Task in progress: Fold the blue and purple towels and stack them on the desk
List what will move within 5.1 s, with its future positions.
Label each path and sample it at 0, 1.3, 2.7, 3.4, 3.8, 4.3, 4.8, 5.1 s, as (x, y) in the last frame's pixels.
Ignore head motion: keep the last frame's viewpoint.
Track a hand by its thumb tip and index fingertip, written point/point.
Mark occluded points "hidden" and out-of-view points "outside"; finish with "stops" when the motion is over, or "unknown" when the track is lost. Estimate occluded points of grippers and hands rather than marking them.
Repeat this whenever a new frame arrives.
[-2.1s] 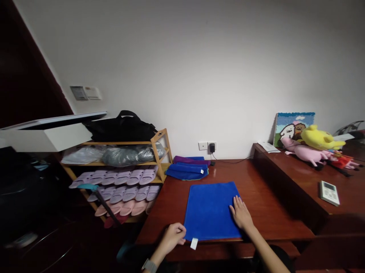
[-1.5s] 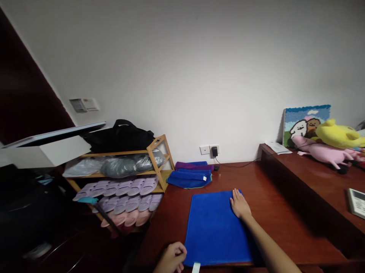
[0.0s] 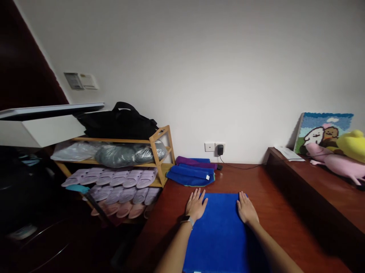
left hand: (206, 198)/(204, 190) (204, 202)/(200, 193) (207, 211)/(199, 200) (215, 227)/(205, 212) (203, 224)/(193, 211) (243, 240)/(238, 221) (203, 239)/(195, 221) (203, 240)/(195, 222)
right hand: (237, 201)/(240, 193) (237, 205)/(240, 195) (241, 225)/(244, 213) (240, 225)/(244, 212) (240, 223)/(243, 211) (242, 238)/(244, 223) (243, 238)/(245, 222) (245, 249)/(248, 231)

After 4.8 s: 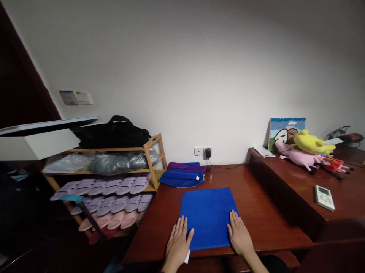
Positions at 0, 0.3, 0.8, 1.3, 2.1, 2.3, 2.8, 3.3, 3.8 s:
left hand: (193, 229)/(186, 216) (193, 229)/(186, 217) (200, 222)/(194, 210) (207, 228)/(201, 214) (191, 232)/(184, 219) (197, 222)/(189, 212) (206, 213)/(200, 203) (196, 213)/(189, 204) (196, 214)/(189, 205)
right hand: (227, 223)/(230, 212) (229, 232)/(232, 219) (229, 231)/(231, 218) (229, 231)/(230, 218) (224, 210)/(228, 201) (224, 210)/(228, 201) (224, 210)/(228, 201) (224, 204)/(226, 195) (221, 196)/(224, 189)

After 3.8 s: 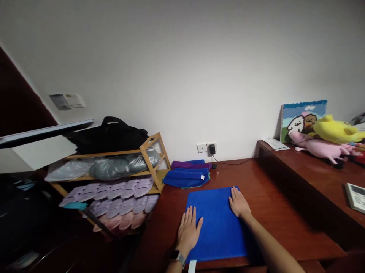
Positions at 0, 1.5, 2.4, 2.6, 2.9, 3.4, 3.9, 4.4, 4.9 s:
right hand: (229, 196)/(232, 188) (230, 193)/(233, 185) (230, 193)/(232, 185) (230, 192)/(232, 185) (230, 194)/(233, 186) (231, 200)/(233, 191) (232, 209)/(235, 198) stops

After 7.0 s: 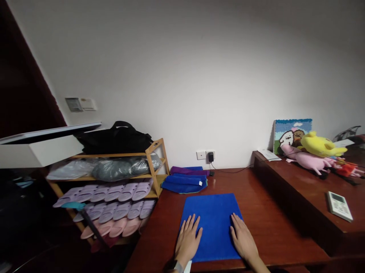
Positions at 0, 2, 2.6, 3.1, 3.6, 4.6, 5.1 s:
right hand: (231, 226)/(232, 215) (243, 224)/(247, 208) (247, 225)/(256, 212) (230, 232)/(235, 218) (230, 230)/(235, 217) (229, 216)/(232, 207) (227, 216)/(229, 206)

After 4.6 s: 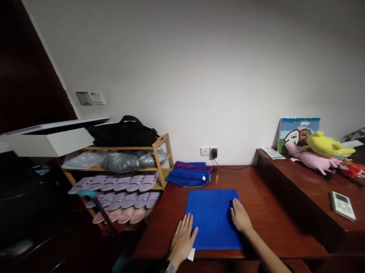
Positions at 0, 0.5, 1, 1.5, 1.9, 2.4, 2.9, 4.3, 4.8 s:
blue towel with white tag: (215, 218) (215, 218) (215, 218) (215, 218) (215, 218) (215, 218) (215, 218) (243, 182) (245, 179)
left hand: (197, 230)/(193, 216) (222, 211)/(219, 203) (198, 210)/(193, 201) (197, 212)/(191, 202) (221, 200)/(218, 193) (178, 203)/(173, 197) (165, 210)/(161, 203) stops
right hand: (232, 211)/(234, 202) (229, 210)/(232, 202) (229, 210)/(232, 202) (227, 199)/(230, 192) (228, 199)/(230, 192) (228, 199)/(231, 193) (228, 201)/(230, 193) (240, 187)/(240, 180) (237, 180)/(237, 178)

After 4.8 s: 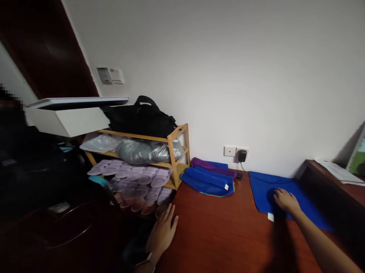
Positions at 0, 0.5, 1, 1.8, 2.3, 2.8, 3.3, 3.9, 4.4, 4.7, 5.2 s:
blue towel with white tag: (208, 180) (204, 182) (221, 243) outside outside outside outside outside hidden hidden outside
left hand: (176, 217)/(174, 205) (175, 220)/(173, 207) (174, 219)/(174, 208) outside outside outside outside outside outside outside/(123, 265) (145, 189)/(155, 182)
right hand: (271, 195)/(269, 191) (221, 182)/(221, 177) (254, 250)/(250, 241) outside outside outside outside outside unknown

